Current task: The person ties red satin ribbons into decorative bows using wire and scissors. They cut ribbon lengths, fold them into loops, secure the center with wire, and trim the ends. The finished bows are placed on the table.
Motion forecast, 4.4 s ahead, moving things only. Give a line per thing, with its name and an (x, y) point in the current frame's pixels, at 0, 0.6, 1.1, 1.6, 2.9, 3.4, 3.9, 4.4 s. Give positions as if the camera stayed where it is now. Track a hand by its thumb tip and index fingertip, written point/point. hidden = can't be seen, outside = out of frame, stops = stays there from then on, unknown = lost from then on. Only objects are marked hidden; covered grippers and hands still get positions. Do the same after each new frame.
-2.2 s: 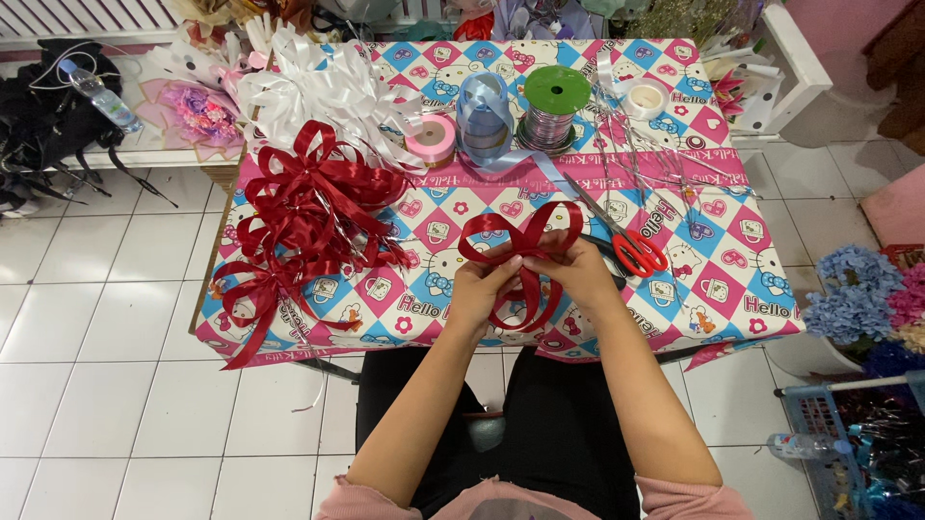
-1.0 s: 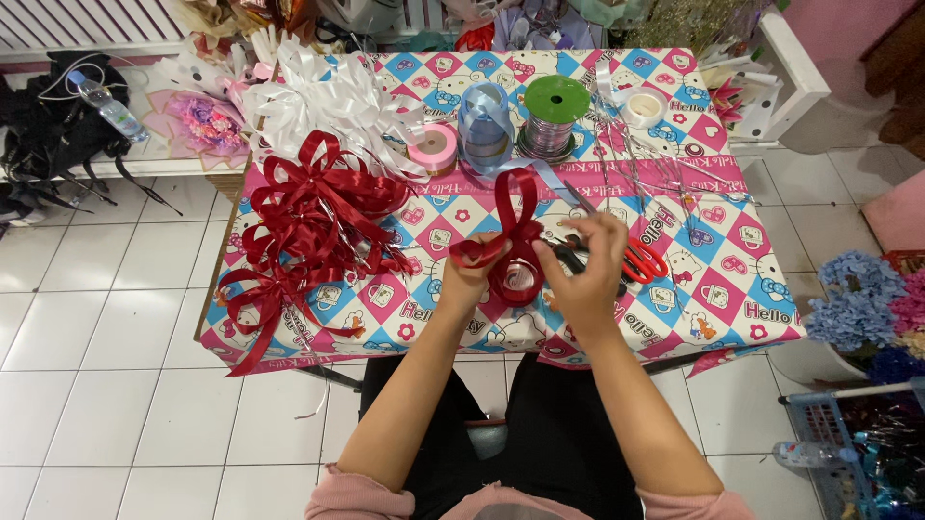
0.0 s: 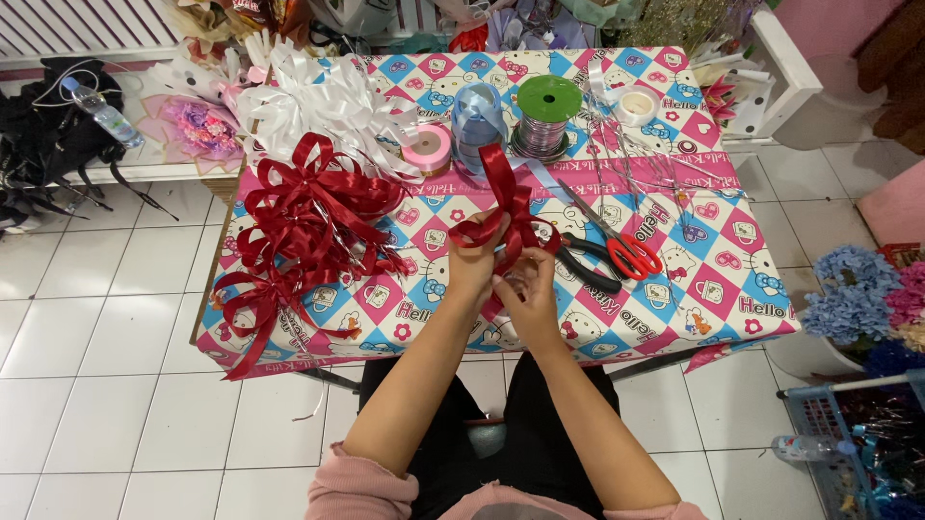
red satin ribbon bow: (509, 221) (460, 192) (450, 193) (473, 201) (490, 231) (505, 255) (510, 257) (517, 262)
left hand: (514, 210)/(509, 212) (459, 193)/(454, 198) (449, 197)/(446, 200) (472, 198)/(465, 202) (495, 221)/(486, 216) (506, 250)/(504, 247) (510, 261)/(508, 252) (514, 263)/(514, 255)
right hand: (495, 278)/(518, 253) (551, 313)/(561, 306) (589, 197)/(593, 189) (532, 334)/(527, 332) (525, 273)/(525, 267) (516, 249)/(523, 225) (523, 269)/(532, 260) (534, 265)/(538, 258)

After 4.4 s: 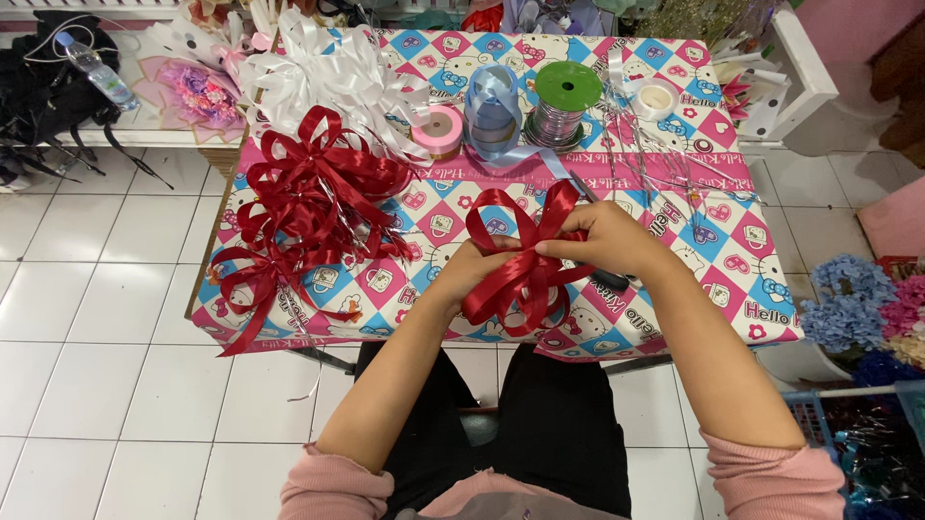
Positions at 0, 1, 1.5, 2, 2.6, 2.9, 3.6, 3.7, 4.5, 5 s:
red satin ribbon bow: (528, 253) (517, 256) (516, 256) (517, 251) (514, 250) (516, 250) (510, 256) stops
left hand: (525, 253)/(525, 245) (512, 258)/(511, 250) (516, 250)/(512, 247) (518, 248)/(515, 244) (520, 252)/(513, 245) (521, 253)/(513, 243) (515, 259)/(511, 251) (514, 259)/(510, 250) (501, 259)/(495, 255) (507, 265)/(501, 260)
right hand: (545, 257)/(549, 250) (538, 251)/(541, 251) (528, 271)/(534, 257) (504, 279)/(519, 235) (524, 277)/(525, 249) (527, 255)/(528, 244) (508, 262)/(516, 251) (515, 261)/(522, 254) (596, 221)/(591, 206) (631, 180)/(633, 177)

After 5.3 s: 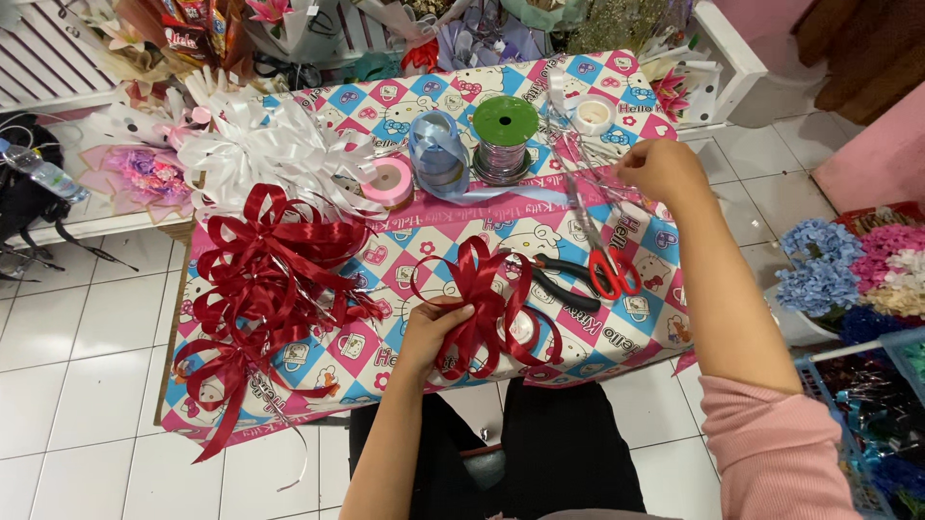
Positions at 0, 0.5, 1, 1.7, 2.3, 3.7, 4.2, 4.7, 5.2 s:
red satin ribbon bow: (478, 305) (477, 304) (472, 302) (474, 303) (478, 304) (481, 298) (483, 294) (483, 292) (476, 286)
silver wire twist tie: (614, 176) (616, 126) (537, 243) (569, 241) (479, 279) (479, 296) (479, 293) (474, 294) (464, 291)
left hand: (476, 309)/(471, 303) (470, 308)/(467, 294) (472, 304)/(469, 297) (470, 303)/(467, 296) (477, 306)/(474, 296) (482, 306)/(477, 288) (482, 301)/(475, 288) (486, 298)/(477, 287) (479, 290)/(471, 281)
right hand: (618, 173)/(622, 173) (648, 133)/(630, 134) (538, 247)/(537, 238) (575, 215)/(571, 225) (506, 280)/(499, 273) (493, 300)/(511, 282) (494, 291)/(504, 299) (492, 289)/(485, 287) (481, 283)/(477, 276)

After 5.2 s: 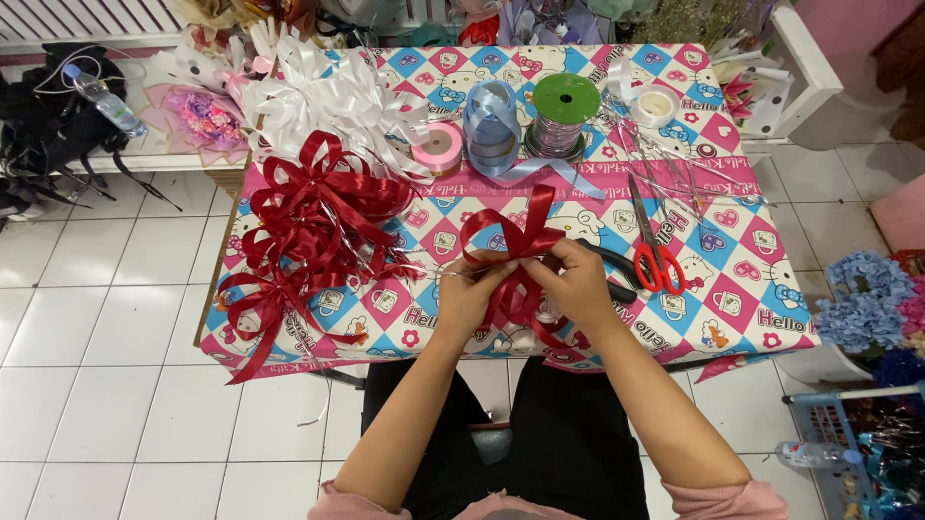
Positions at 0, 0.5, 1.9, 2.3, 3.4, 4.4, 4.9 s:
red satin ribbon bow: (519, 260) (519, 258) (523, 261) (523, 261) (535, 278) (519, 262) (516, 266)
silver wire twist tie: (506, 263) (506, 261) (483, 284) (476, 282) (468, 280) (539, 305) (546, 305)
left hand: (521, 265)/(514, 256) (522, 265)/(518, 254) (525, 260)/(517, 252) (530, 270)/(521, 250) (518, 278)/(526, 270) (506, 263)/(503, 253) (516, 271)/(509, 260)
right hand: (525, 257)/(522, 250) (529, 260)/(523, 253) (517, 254)/(525, 258) (528, 262)/(521, 253) (532, 271)/(541, 284) (521, 266)/(525, 253) (516, 270)/(525, 251)

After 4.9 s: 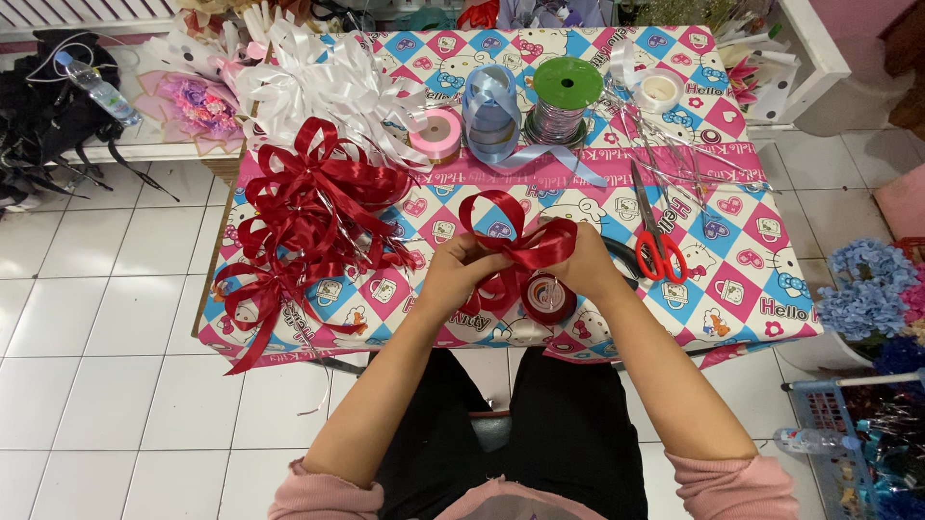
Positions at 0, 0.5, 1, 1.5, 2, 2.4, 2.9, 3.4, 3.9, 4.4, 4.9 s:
red satin ribbon bow: (516, 254) (518, 257) (514, 260) (512, 270) (510, 291) (512, 297) (506, 246) (463, 243) (474, 268) (475, 261) (471, 268)
silver wire twist tie: (546, 293) (543, 296) (532, 307) (531, 284) (532, 296) (549, 316) (545, 250) (557, 256) (530, 249) (559, 291) (592, 340)
left hand: (516, 259)/(509, 248) (516, 262)/(514, 251) (512, 260)/(509, 246) (519, 269)/(530, 260) (512, 291)/(521, 294) (514, 297)/(522, 300) (506, 246)/(500, 229) (479, 238)/(470, 227) (480, 265)/(478, 269) (488, 258)/(480, 263) (481, 275)/(480, 271)
right hand: (516, 258)/(525, 239) (525, 262)/(522, 253) (524, 268)/(525, 250) (526, 269)/(528, 267) (549, 284)/(536, 295) (555, 308)/(534, 297) (517, 239)/(510, 240) (587, 273)/(571, 240) (605, 134)/(582, 121) (515, 241)/(505, 232) (541, 245)/(536, 226)

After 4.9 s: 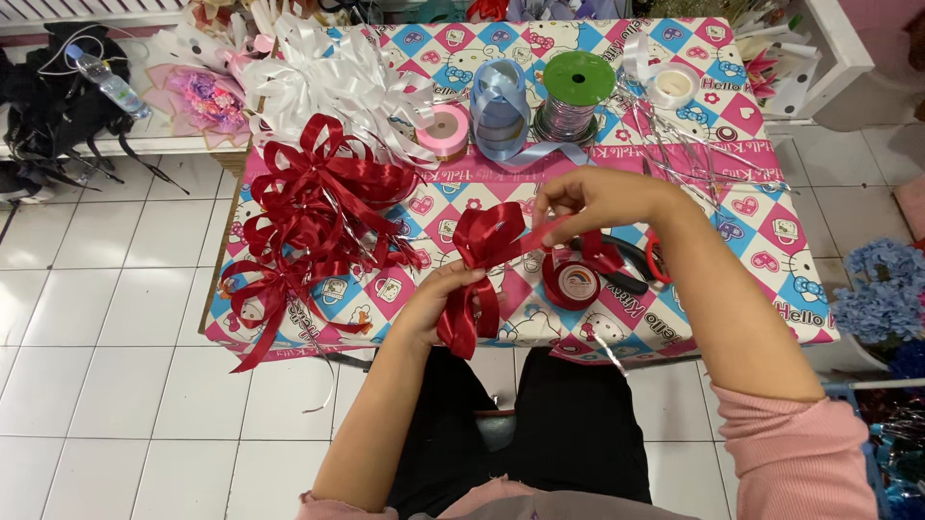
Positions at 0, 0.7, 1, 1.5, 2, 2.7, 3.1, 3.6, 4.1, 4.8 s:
red satin ribbon bow: (478, 269) (474, 254) (479, 256) (480, 253) (482, 249) (481, 243) (485, 251) (488, 253) (500, 249) (485, 209)
silver wire twist tie: (601, 344) (518, 238) (496, 254) hidden hidden hidden hidden hidden hidden (547, 247)
left hand: (489, 276)/(488, 272) (475, 263)/(475, 255) (483, 254)/(480, 253) (489, 250)/(487, 251) (485, 250)/(483, 245) (478, 238)/(479, 249) (486, 245)/(479, 253) (493, 251)/(488, 257) (491, 253)/(491, 237) (469, 213)/(463, 210)
right hand: (550, 247)/(545, 227) (549, 241)/(535, 233) (497, 254)/(496, 243) (500, 255)/(491, 242) (498, 249)/(493, 236) (495, 243)/(490, 235) (503, 249)/(504, 248) (506, 252)/(507, 250) (519, 219)/(503, 222) (570, 257)/(561, 247)

